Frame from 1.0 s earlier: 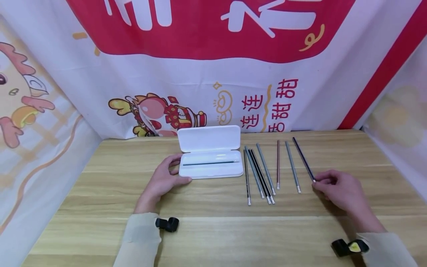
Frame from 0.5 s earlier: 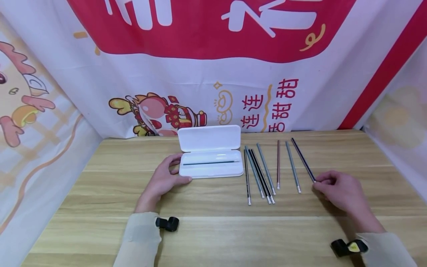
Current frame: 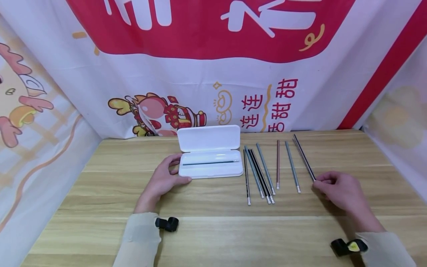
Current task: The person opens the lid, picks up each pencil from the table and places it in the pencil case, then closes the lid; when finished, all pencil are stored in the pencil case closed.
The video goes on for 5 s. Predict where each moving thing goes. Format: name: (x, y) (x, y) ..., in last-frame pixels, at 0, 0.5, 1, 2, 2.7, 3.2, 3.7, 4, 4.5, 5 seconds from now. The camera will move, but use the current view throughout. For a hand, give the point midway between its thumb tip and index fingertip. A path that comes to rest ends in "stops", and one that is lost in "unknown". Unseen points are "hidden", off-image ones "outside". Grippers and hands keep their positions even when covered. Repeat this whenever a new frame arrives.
black striped pencil: (305, 158) (303, 152) (291, 150) (232, 150) (218, 151) (214, 155) (211, 157) stops
right hand: (313, 181) (311, 176) (301, 175) (257, 161) (243, 153) (237, 152) (233, 153) (231, 155) stops

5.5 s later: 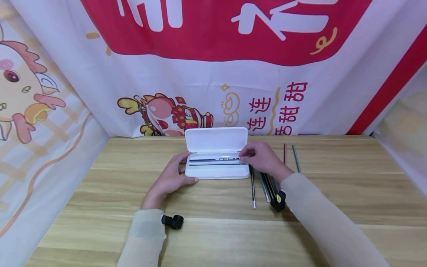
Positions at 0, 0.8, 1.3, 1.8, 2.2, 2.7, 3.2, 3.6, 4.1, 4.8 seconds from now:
light teal pencil: (297, 161) (297, 161) (297, 161) (297, 161) (297, 161) (297, 161) (302, 170) stops
right hand: (237, 158) (247, 150) (261, 152) (274, 159) (283, 168) (297, 180) (302, 187) (300, 188) (300, 187) (305, 191)

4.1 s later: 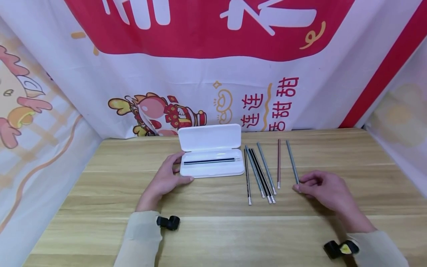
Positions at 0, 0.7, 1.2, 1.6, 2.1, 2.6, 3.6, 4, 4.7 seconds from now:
light teal pencil: (293, 165) (292, 165) (292, 164) (292, 152) (284, 151) (273, 149) (232, 151) (218, 155) (212, 156)
right hand: (294, 182) (299, 186) (301, 184) (302, 175) (296, 173) (293, 166) (258, 154) (244, 154) (234, 154)

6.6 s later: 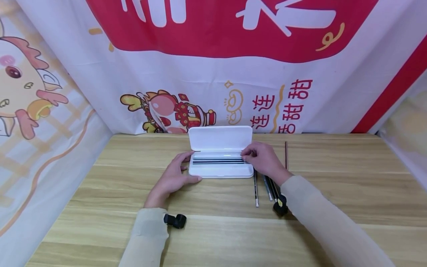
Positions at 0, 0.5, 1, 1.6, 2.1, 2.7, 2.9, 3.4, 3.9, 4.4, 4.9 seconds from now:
red pencil: (286, 156) (286, 156) (286, 156) (286, 156) (286, 156) (286, 156) (290, 166) (290, 166) (288, 163) (292, 150) (289, 149)
right hand: (239, 156) (241, 153) (247, 152) (258, 160) (274, 164) (284, 174) (284, 175) (284, 182) (289, 181) (291, 169) (291, 168)

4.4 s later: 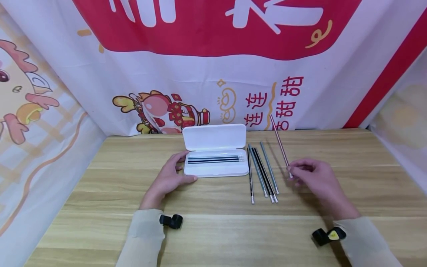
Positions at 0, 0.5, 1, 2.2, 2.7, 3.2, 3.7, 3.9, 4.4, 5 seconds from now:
red pencil: (281, 146) (278, 145) (258, 142) (218, 149) (216, 154) stops
right hand: (285, 165) (285, 164) (273, 162) (243, 150) (237, 153) (234, 152) (233, 152) (233, 152) (233, 152) (238, 148)

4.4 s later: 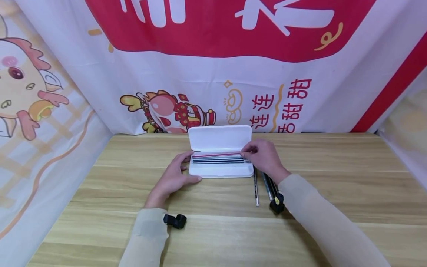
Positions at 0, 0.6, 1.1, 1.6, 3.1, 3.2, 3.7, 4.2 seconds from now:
light teal pencil: (280, 175) (280, 175) (280, 175) (280, 175) (278, 171) (279, 172) (279, 172) (281, 166)
right hand: (238, 153) (243, 150) (260, 143) (269, 159) (278, 183) (279, 184) (282, 186) (284, 181)

